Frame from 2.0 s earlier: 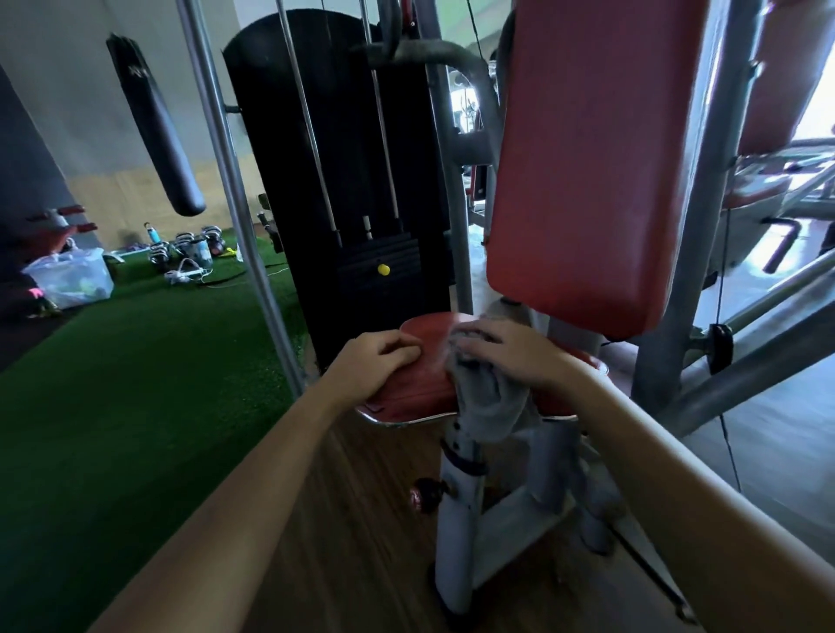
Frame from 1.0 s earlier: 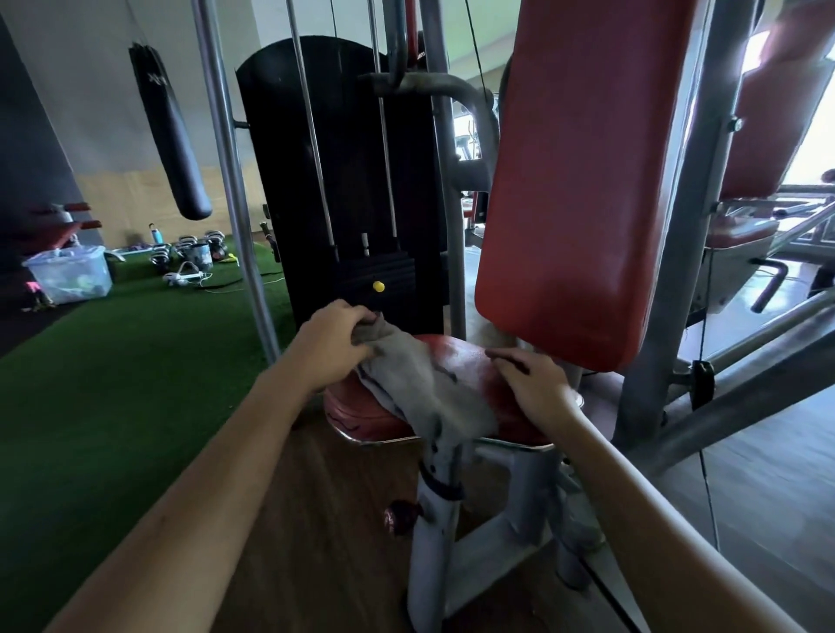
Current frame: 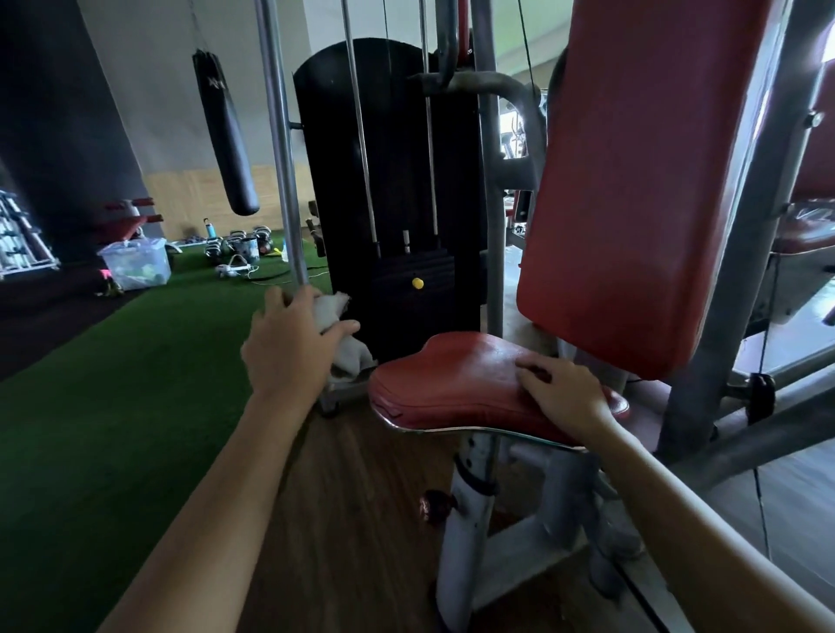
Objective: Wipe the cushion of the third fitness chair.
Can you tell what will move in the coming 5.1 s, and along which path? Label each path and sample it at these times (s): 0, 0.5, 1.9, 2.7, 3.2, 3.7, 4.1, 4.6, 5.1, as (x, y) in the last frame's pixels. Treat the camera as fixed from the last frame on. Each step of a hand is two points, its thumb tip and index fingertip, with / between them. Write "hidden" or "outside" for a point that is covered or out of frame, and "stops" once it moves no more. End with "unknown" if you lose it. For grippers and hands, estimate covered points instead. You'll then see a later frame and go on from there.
grey cleaning rag: (342, 337) (301, 434) (378, 424) (359, 383) (360, 389) (341, 344) (348, 358) (355, 377) (375, 378)
left hand: (356, 321)/(318, 299) (304, 422)/(274, 402) (391, 411)/(372, 395) (365, 363)/(365, 356) (370, 361)/(376, 355) (355, 317)/(362, 315) (356, 332)/(368, 329) (361, 356)/(367, 353) (378, 369)/(386, 358)
right hand: (519, 371)/(511, 362) (395, 383)/(395, 362) (396, 375)/(393, 359) (402, 364)/(393, 360) (395, 350)/(416, 355) (378, 358)/(404, 359) (382, 350)/(406, 359) (404, 348)/(420, 346) (420, 349)/(434, 347)

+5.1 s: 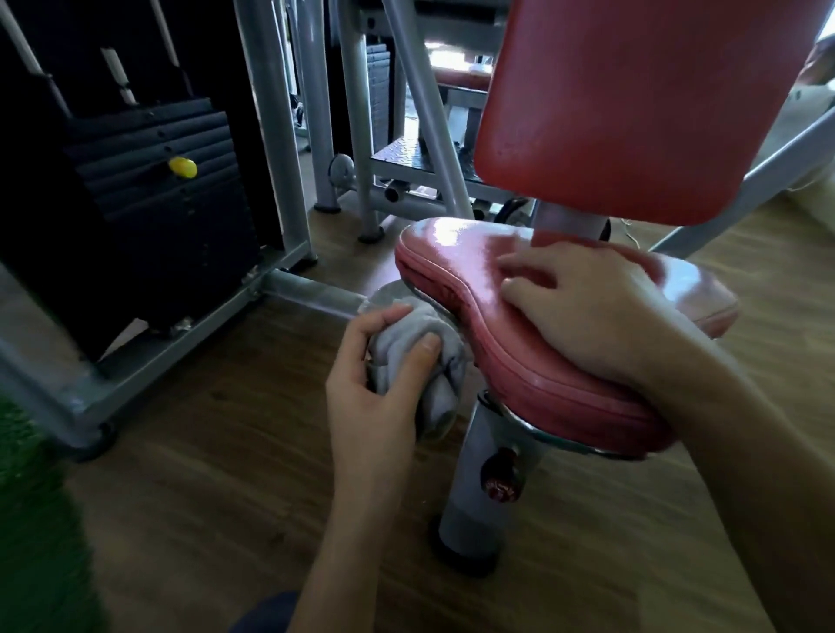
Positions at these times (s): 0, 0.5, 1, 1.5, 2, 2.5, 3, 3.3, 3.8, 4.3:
grey cleaning rag: (424, 363) (507, 426) (481, 370) (457, 292) (455, 335) (458, 352) (431, 298) (412, 265) (422, 278) (446, 304)
left hand: (430, 345)/(415, 316) (536, 407)/(501, 361) (493, 345)/(480, 316) (473, 276)/(454, 260) (471, 307)/(452, 299) (473, 325)/(454, 315) (448, 275)/(427, 263) (427, 238)/(409, 227) (442, 245)/(423, 236) (468, 281)/(450, 264)
right hand: (505, 273)/(488, 262) (529, 285)/(511, 259) (527, 289)/(508, 264) (532, 290)/(519, 291) (534, 289)/(518, 287) (531, 275)/(535, 285) (460, 230)/(450, 210) (462, 230)/(450, 212) (474, 235)/(452, 217) (479, 241)/(453, 219)

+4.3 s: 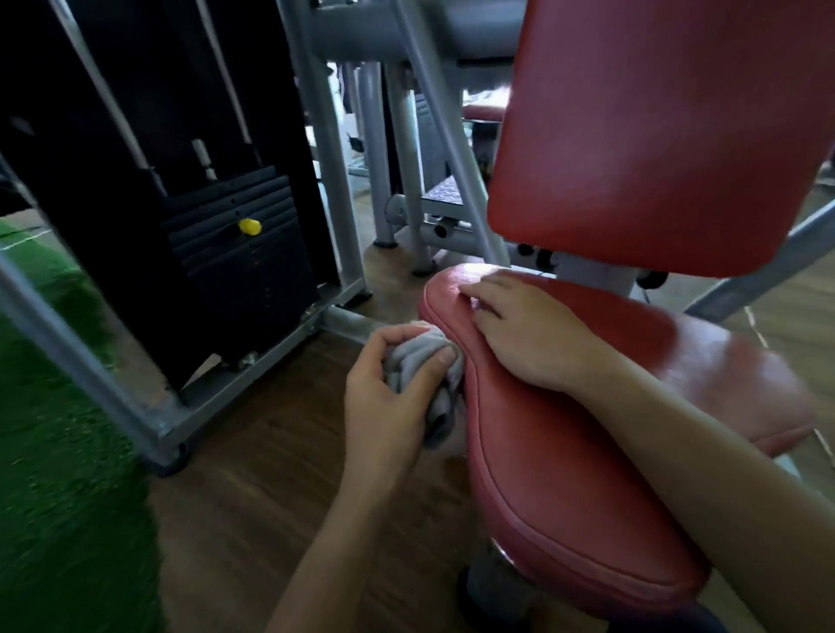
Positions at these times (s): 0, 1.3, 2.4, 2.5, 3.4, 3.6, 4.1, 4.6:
grey cleaning rag: (428, 376) (407, 315) (431, 302) (415, 305) (409, 303) (410, 304) (416, 287) (412, 326)
left hand: (449, 354)/(435, 336) (415, 296)/(422, 283) (440, 265)/(451, 266) (421, 278)/(431, 274) (421, 261)/(428, 262) (425, 279)/(429, 272) (435, 272)/(439, 266) (437, 324)/(425, 293)
right hand: (476, 306)/(455, 282) (469, 281)/(476, 262) (469, 286)/(473, 263) (467, 288)/(468, 265) (474, 292)/(476, 267) (473, 292)/(475, 266) (474, 296)/(476, 268) (525, 317)/(520, 293)

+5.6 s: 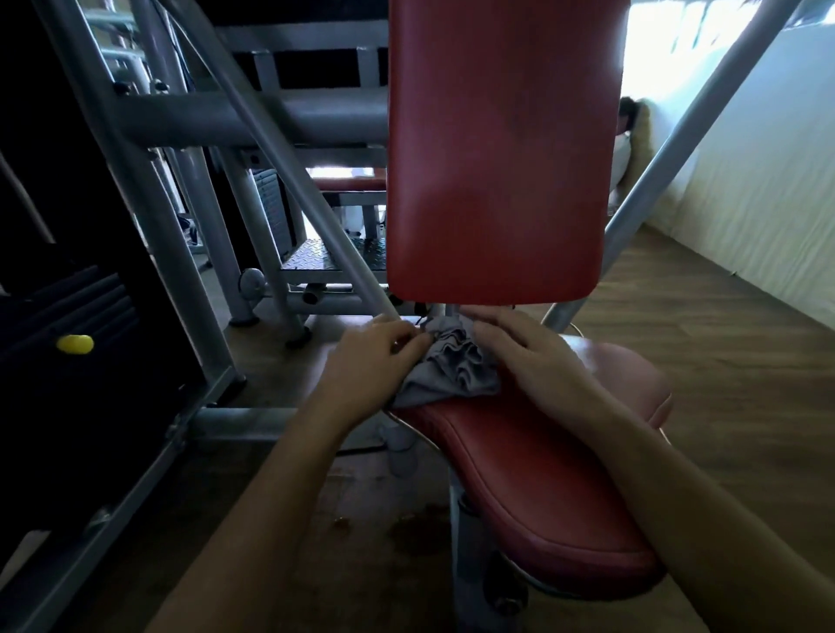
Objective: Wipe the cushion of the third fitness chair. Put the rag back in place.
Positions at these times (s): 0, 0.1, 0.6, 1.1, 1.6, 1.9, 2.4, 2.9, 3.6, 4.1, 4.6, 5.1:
grey cleaning rag: (447, 365) (459, 366) (528, 351) (503, 349) (557, 329) (693, 150) outside hidden outside outside outside (618, 23)
left hand: (430, 334)/(423, 354) (449, 332)/(435, 353) (431, 334)/(444, 330) (438, 343)/(438, 347) (448, 332)/(451, 321) (549, 151)/(545, 145) outside unknown
right hand: (468, 324)/(455, 313) (454, 341)/(448, 327) (525, 341)/(503, 301) (492, 357)/(482, 327) (568, 336)/(544, 330) (661, 152)/(681, 145) outside unknown

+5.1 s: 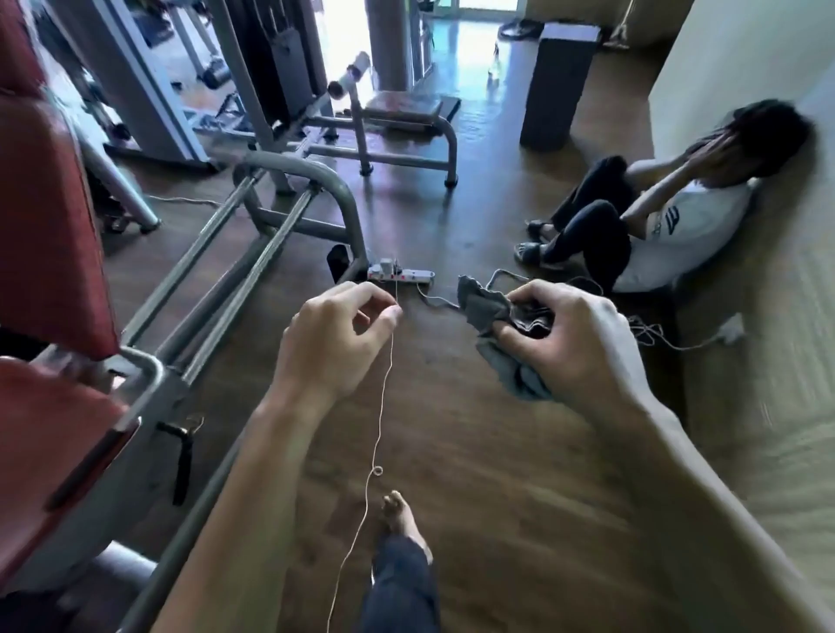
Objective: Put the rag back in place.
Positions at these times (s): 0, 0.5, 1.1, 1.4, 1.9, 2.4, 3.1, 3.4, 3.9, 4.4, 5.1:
grey cleaning rag: (505, 335) (480, 112) (518, 10) outside outside outside outside outside outside outside outside
left hand: (396, 309)/(395, 310) (426, 83)/(425, 93) outside/(480, 0) outside outside outside outside outside outside outside outside
right hand: (486, 329)/(503, 308) (470, 105)/(481, 101) (510, 4)/(518, 4) outside outside outside outside outside outside outside outside

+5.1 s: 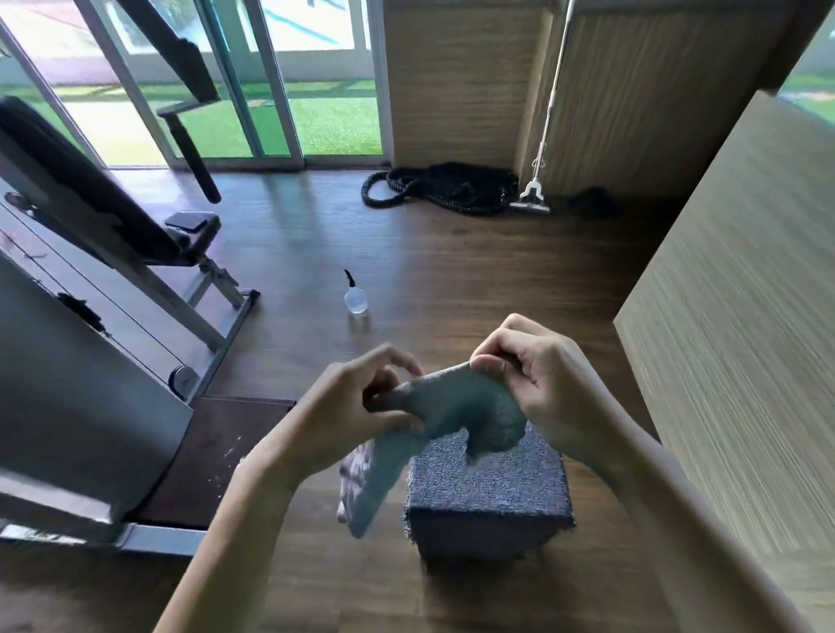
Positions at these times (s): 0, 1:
grey cleaning rag: (431, 418) (487, 476)
left hand: (427, 426)/(419, 385) (447, 446)/(446, 432)
right hand: (473, 362)/(474, 377) (526, 441)/(527, 436)

